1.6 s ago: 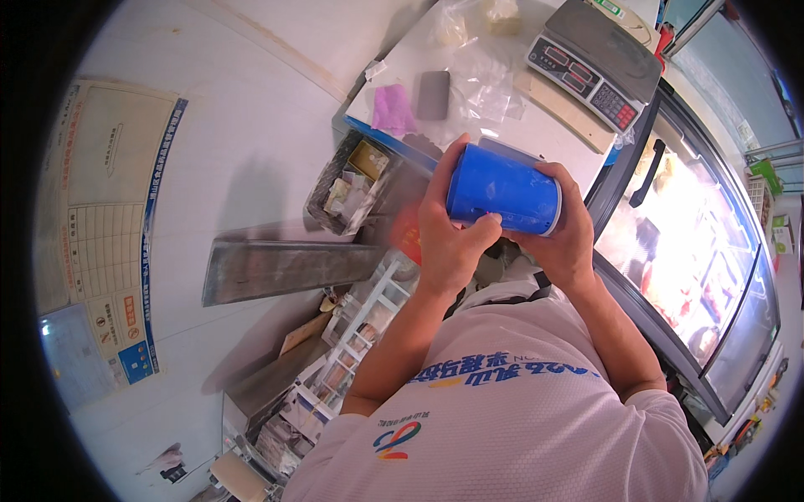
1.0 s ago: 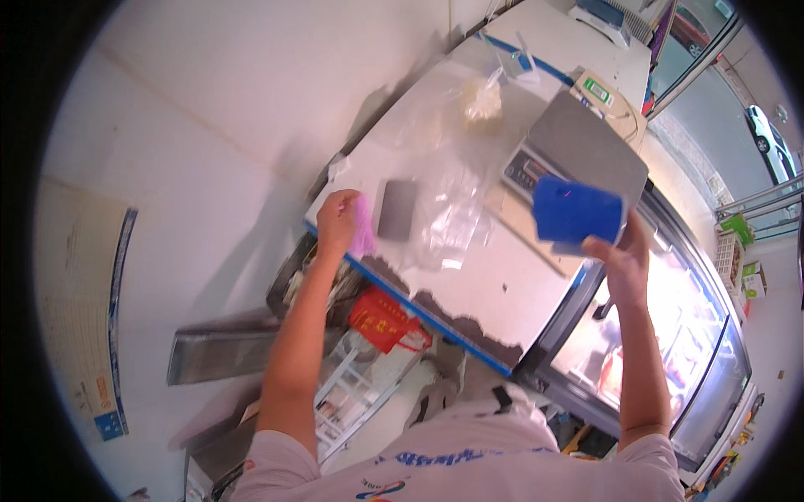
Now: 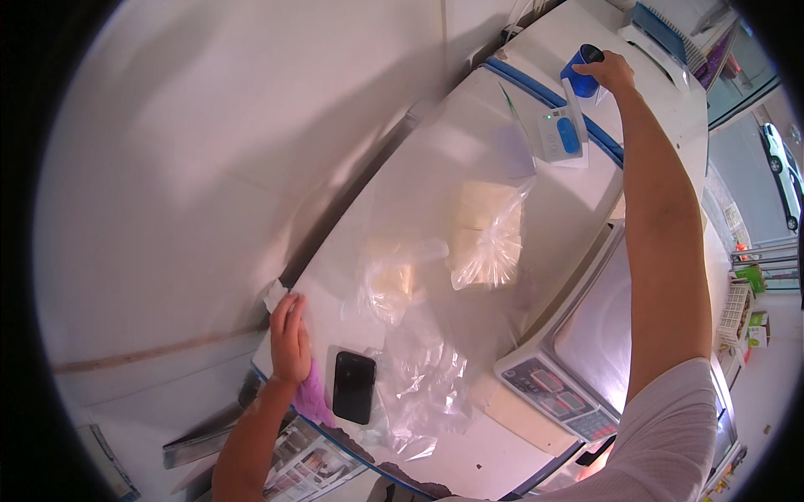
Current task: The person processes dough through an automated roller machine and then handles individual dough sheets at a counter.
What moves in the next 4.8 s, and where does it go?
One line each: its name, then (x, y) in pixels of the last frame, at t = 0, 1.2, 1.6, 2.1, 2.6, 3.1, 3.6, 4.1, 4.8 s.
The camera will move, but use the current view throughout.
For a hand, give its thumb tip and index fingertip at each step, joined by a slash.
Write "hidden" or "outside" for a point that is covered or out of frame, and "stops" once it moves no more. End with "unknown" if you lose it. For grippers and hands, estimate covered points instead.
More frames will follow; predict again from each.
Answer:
small acrylic sign stand: (519, 128) (519, 128) (540, 141) (569, 177) (512, 352) hidden hidden hidden hidden
left hand: (299, 325)/(303, 299) (301, 326)/(305, 297) (302, 323)/(304, 296) (304, 319)/(305, 295) (299, 304)/(300, 294) outside outside outside outside
right hand: (577, 67)/(602, 59) (584, 80)/(593, 75) (532, 102)/(535, 89) (582, 134)/(592, 125) (424, 496)/(423, 489) (394, 472)/(399, 468) outside outside/(333, 501) outside

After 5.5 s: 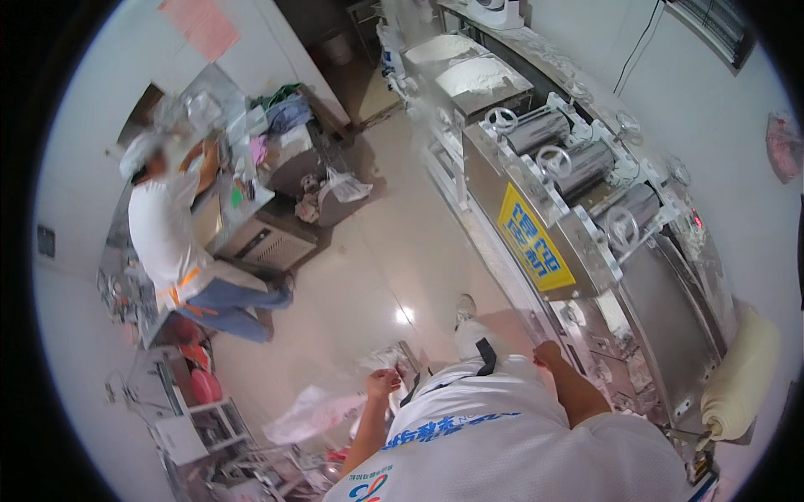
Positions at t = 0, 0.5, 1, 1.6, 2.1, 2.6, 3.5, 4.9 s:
left hand: (390, 373)/(391, 373) (365, 275)/(361, 270) (376, 178)/(376, 178) (441, 218)/(440, 217) (409, 237)/(413, 233) (427, 249)/(429, 245) (443, 244)/(441, 245) (497, 299)/(494, 298)
right hand: (527, 348)/(528, 353) (485, 282)/(488, 280) (484, 322)/(482, 324) (588, 371)/(587, 372) (622, 367)/(632, 365) (626, 375)/(628, 370) (643, 302)/(657, 286) (633, 328)/(640, 298)

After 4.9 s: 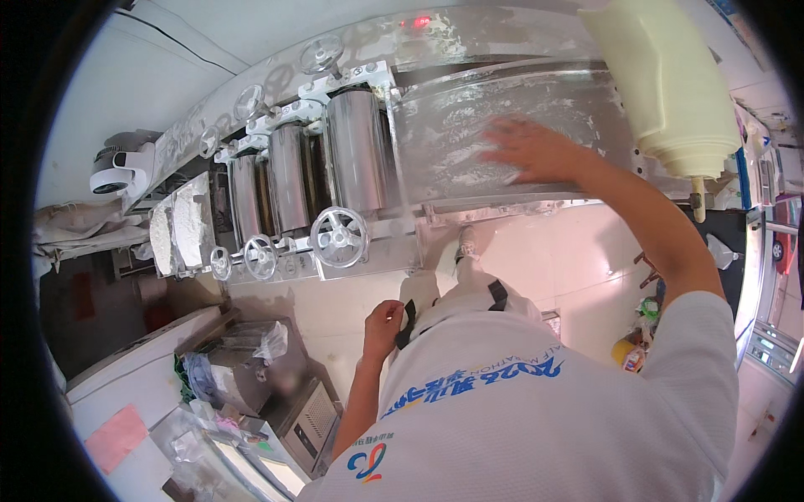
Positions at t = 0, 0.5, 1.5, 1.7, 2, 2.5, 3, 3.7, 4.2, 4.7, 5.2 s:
left hand: (401, 308)/(401, 306) (513, 219)/(514, 192) (555, 72)/(567, 91) (637, 45)/(593, 34) (648, 41)/(599, 39) (579, 90)/(577, 94) (540, 116)/(537, 115) (437, 149)/(418, 141) (557, 136)/(538, 95) (496, 149)/(487, 105) (511, 141)/(498, 98)
right hand: (511, 178)/(481, 153) (563, 132)/(569, 105) (566, 143)/(570, 113) (605, 184)/(622, 151) (729, 81)/(736, 66) (674, 34)/(687, 20) (675, 25)/(685, 24) (663, 13)/(681, 18) (659, 14)/(680, 9) unknown

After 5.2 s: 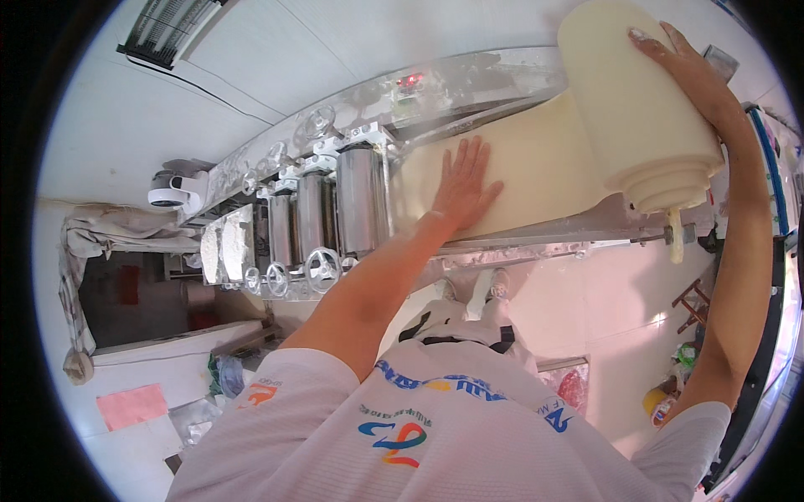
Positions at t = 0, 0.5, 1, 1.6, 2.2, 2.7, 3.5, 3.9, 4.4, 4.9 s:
left hand: (497, 187)/(483, 146) (484, 188)/(473, 149) (477, 179)/(441, 148) (452, 231)/(452, 219) (403, 272)/(409, 268) (405, 268)/(412, 264) (413, 277)/(418, 271) stops
right hand: (633, 42)/(656, 15) (624, 49)/(653, 19) (632, 56)/(655, 30) (559, 285)/(560, 272) (542, 218)/(541, 210) (546, 231)/(545, 224) (442, 207)/(427, 179) (443, 194)/(445, 157) (476, 208)/(458, 178) (494, 204)/(472, 173)

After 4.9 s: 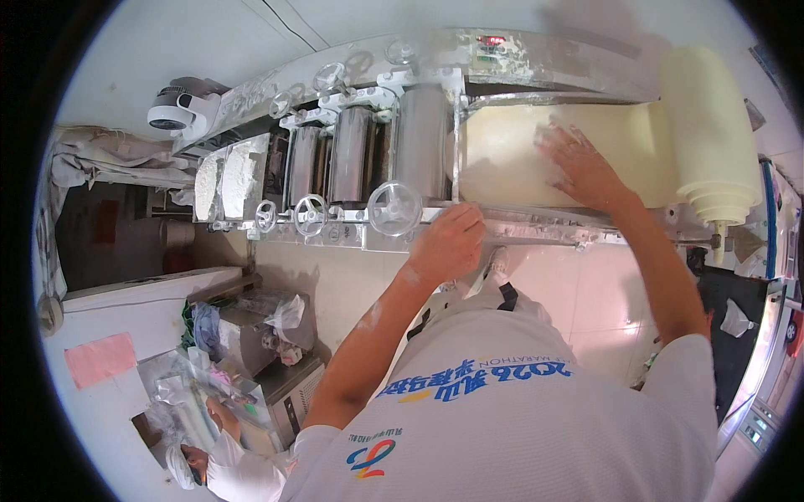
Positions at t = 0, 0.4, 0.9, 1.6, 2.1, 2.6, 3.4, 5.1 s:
left hand: (475, 237)/(482, 232) (582, 149)/(569, 118) (634, 228)/(627, 197) (274, 184)/(279, 196) (283, 190)/(280, 211) (272, 193)/(281, 213) stops
right hand: (557, 181)/(542, 146) (598, 129)/(598, 108) (624, 161)/(625, 159) (358, 263)/(361, 250) (287, 209)/(292, 215) (284, 205)/(291, 206) (281, 199)/(294, 207) (277, 199)/(290, 203)

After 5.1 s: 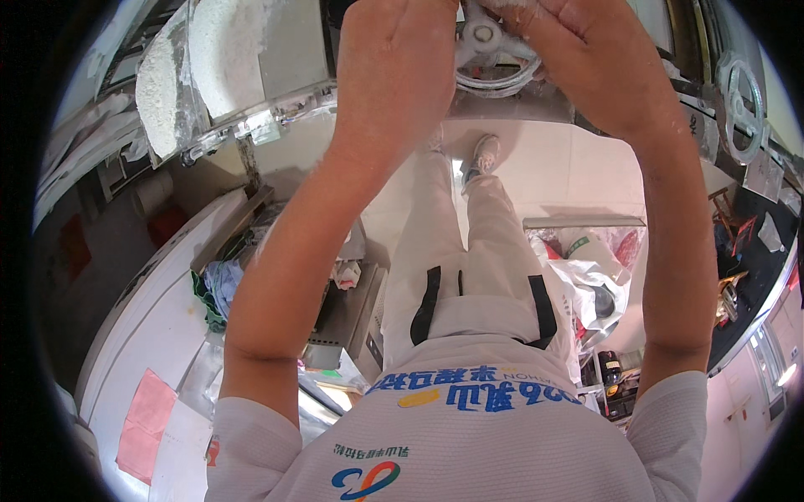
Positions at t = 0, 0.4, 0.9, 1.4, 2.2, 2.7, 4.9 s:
right hand: outside/(523, 13) outside/(528, 16) outside (647, 223)/(654, 194) (760, 194)/(759, 178) (766, 201)/(755, 191) (771, 201)/(759, 198)

